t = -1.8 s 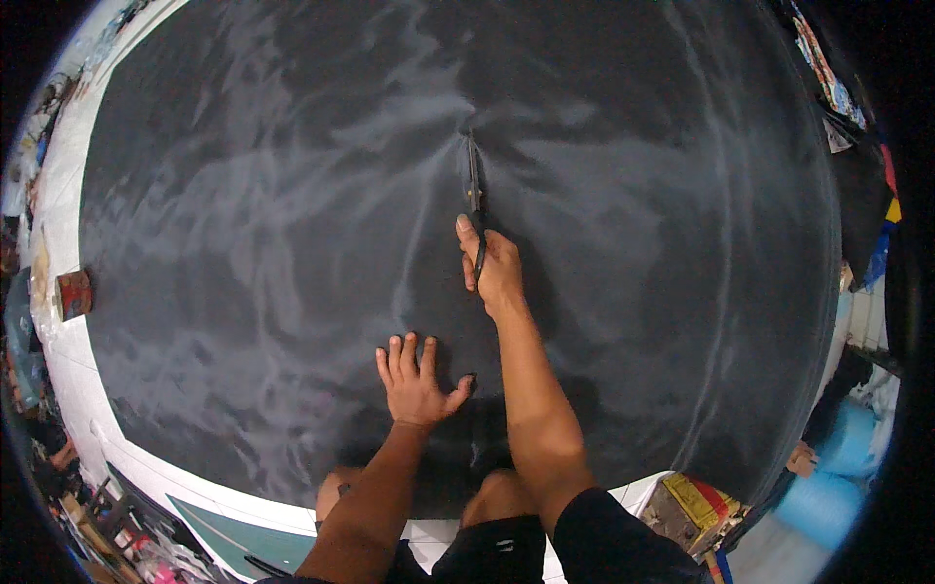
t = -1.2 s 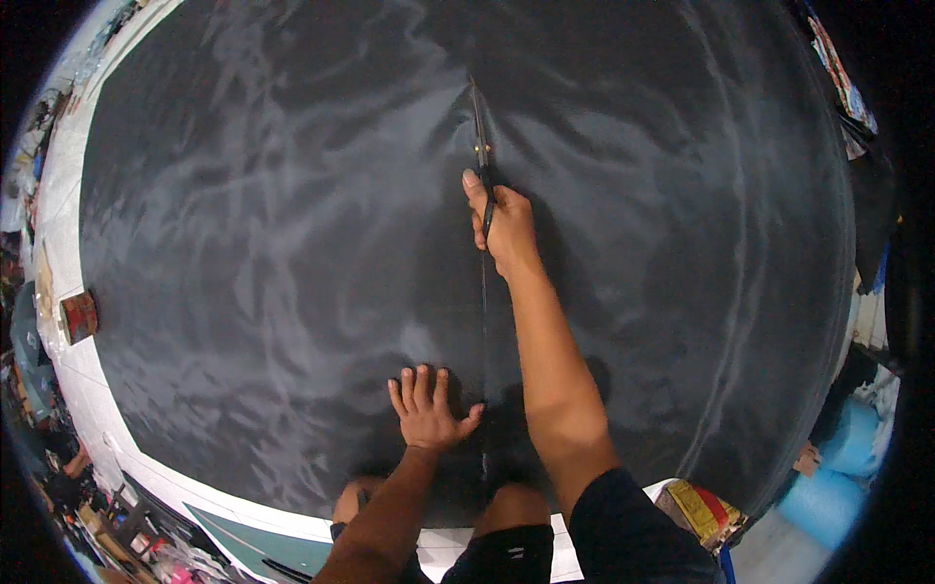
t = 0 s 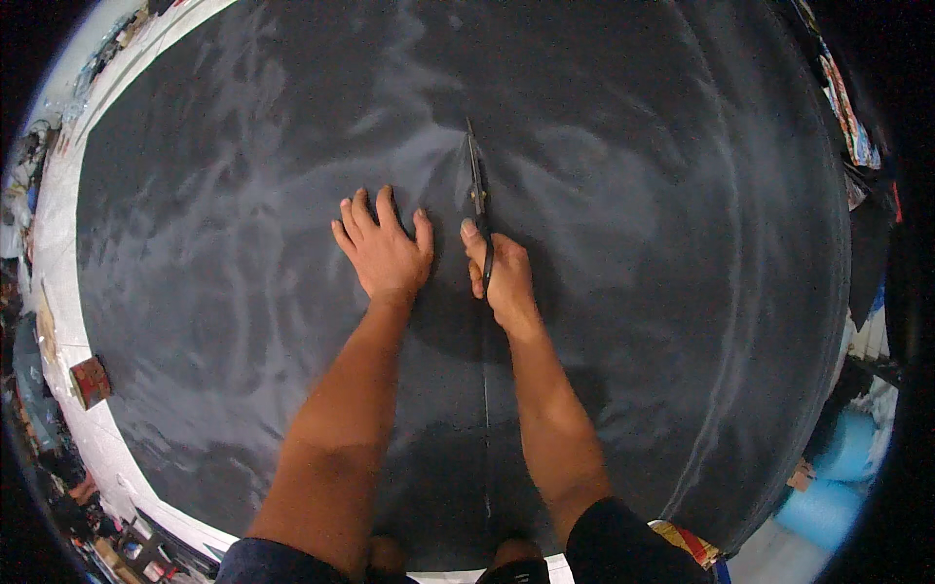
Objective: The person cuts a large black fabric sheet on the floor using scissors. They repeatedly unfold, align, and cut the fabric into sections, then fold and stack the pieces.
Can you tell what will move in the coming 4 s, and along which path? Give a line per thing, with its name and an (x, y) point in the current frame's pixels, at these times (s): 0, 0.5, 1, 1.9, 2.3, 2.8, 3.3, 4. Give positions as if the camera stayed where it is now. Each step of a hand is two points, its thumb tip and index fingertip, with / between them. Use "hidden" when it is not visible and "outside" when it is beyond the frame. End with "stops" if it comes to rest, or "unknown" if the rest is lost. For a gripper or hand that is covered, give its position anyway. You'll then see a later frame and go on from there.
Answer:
black-handled scissors: (481, 201) (464, 97) (453, 23) outside outside (596, 417) (602, 391) (561, 557)
left hand: (419, 212)/(383, 187) (413, 224)/(379, 198) (416, 237)/(383, 210) (421, 252)/(388, 225) (424, 252)/(390, 222) (419, 234)/(385, 206) (389, 265)/(356, 231) outside/(367, 565)
right hand: (468, 225)/(480, 260) (453, 130)/(462, 166) (446, 55)/(458, 89) outside/(444, 2) outside (574, 423)/(608, 415) (566, 393)/(604, 391) (540, 551)/(552, 549)

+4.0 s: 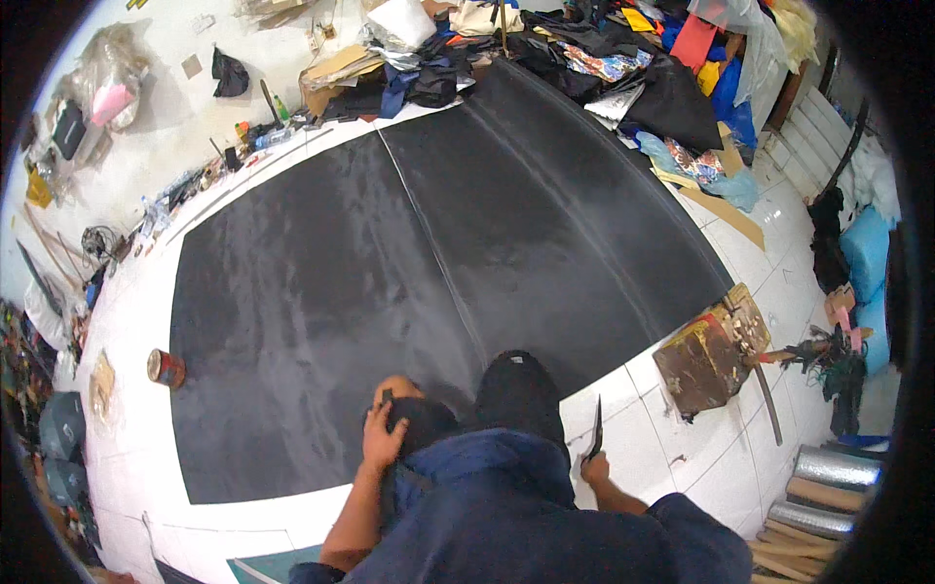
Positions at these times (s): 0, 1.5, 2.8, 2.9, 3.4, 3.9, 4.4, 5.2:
black-handled scissors: (596, 435) (587, 476) stops
large black fabric sheet: (548, 226) (579, 225) outside outside (348, 18) (230, 32) (153, 72) (57, 214)
left hand: (405, 423)/(388, 405) outside/(437, 554) (454, 48)/(470, 60) (430, 55)/(440, 63) (394, 71)/(406, 79) (251, 113)/(262, 126) (173, 168)/(182, 175) (90, 230)/(96, 226)
right hand: (582, 458)/(596, 456) (604, 331)/(600, 346) (599, 124)/(592, 136) (575, 132)/(569, 133) (518, 273)/(550, 280) (223, 379)/(239, 389) (110, 351)/(116, 360) (64, 405)/(68, 407)

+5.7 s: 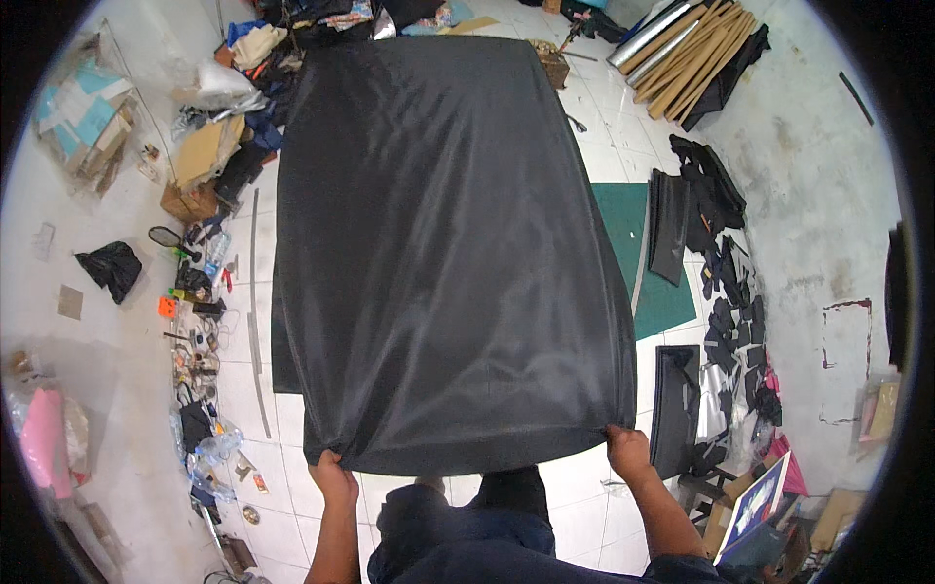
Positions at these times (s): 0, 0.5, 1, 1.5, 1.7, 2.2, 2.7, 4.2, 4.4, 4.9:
large black fabric sheet: (453, 248) (449, 293) (456, 277) (421, 268) (420, 265) (448, 271) (439, 291) (469, 291) (471, 295) (485, 315)
rusty red can weight: (469, 376) (469, 376) (469, 376) (469, 376) (469, 376) (469, 376) (468, 373) (475, 421) stops
left hand: (336, 453)/(330, 444) (368, 411)/(374, 407) (399, 365)/(407, 369) (353, 359)/(344, 362) (338, 366)/(329, 367) (353, 367)/(350, 369) (384, 365)/(392, 369) (367, 380)/(365, 384) stops
right hand: (611, 439)/(607, 435) (565, 400)/(563, 396) (560, 359)/(556, 347) (558, 354)/(556, 342) (547, 355)/(546, 343) (549, 356)/(554, 343) (467, 381)/(471, 372) (575, 381)/(577, 382) (601, 384)/(604, 382) (590, 364)/(598, 370)

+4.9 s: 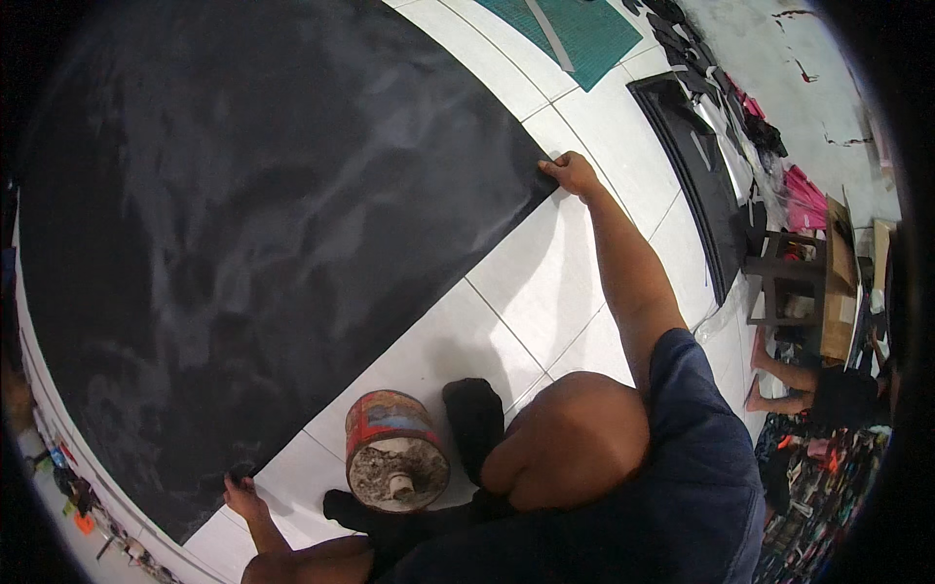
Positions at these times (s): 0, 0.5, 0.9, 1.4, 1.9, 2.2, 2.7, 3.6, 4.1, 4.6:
large black fabric sheet: (263, 219) (256, 223) (247, 246) (228, 320) (210, 293) (203, 307) (194, 298) (267, 244) (245, 293) (138, 125)
left hand: (224, 476)/(228, 475) (228, 474)/(231, 475) (228, 473)/(234, 471) (226, 484)/(232, 483) (228, 477)/(236, 482) (233, 479)/(240, 482) (251, 460)/(241, 459) (276, 451)/(254, 429) (278, 452)/(254, 429) (282, 442)/(253, 405)
right hand: (538, 164)/(557, 169) (544, 166)/(551, 157) (552, 160)/(554, 157) (559, 149)/(562, 143) (563, 148)/(563, 142) (560, 150)/(560, 142) (581, 136)/(581, 129) (560, 163)/(559, 157) (527, 168)/(528, 146) (434, 479)/(416, 464)

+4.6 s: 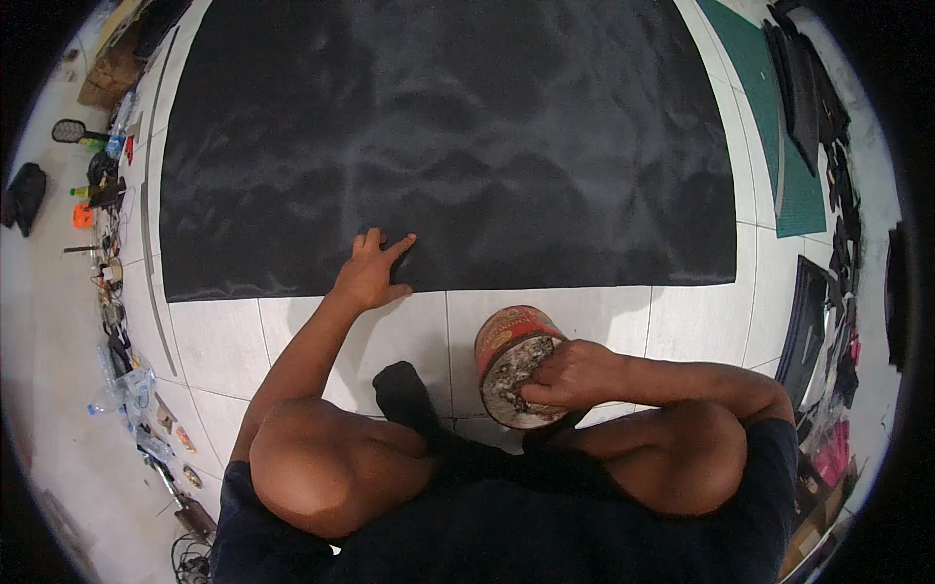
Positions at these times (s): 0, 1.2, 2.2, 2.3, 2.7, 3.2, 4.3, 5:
large black fabric sheet: (446, 131) (446, 131) (446, 131) (446, 131) (446, 131) (446, 131) (446, 131) outside
rusty red can weight: (523, 366) (511, 233) stops
left hand: (402, 289)/(407, 239) (461, 297)/(437, 260) unknown
right hand: (541, 410)/(539, 387) (598, 346)/(611, 308) unknown

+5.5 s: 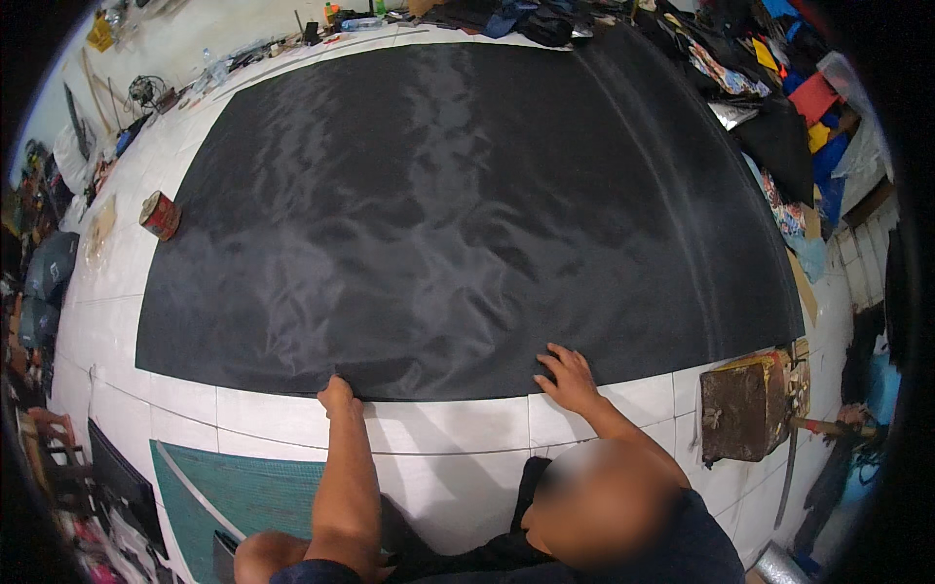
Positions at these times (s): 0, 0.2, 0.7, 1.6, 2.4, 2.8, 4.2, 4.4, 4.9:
black-handled scissors: (601, 493) (601, 493) (601, 493) hidden hidden hidden (538, 432) (535, 430) (537, 424)
large black fabric sheet: (453, 212) (442, 212) (469, 278) (529, 218) (529, 218) (529, 218) (535, 294) (538, 290) (546, 286)
left hand: (335, 373)/(332, 381) (331, 370)/(332, 374) (333, 375)/(338, 375) (460, 359)/(440, 328) (505, 403)/(509, 376) (501, 406)/(508, 394) (516, 398)/(518, 391) stops
right hand: (542, 378)/(544, 356) (588, 409)/(594, 393) (576, 523)/(587, 509) (473, 342)/(478, 308) (602, 435)/(618, 427) (558, 529)/(566, 528) (527, 457)/(527, 471) (523, 456)/(524, 470) (520, 450)/(524, 466)

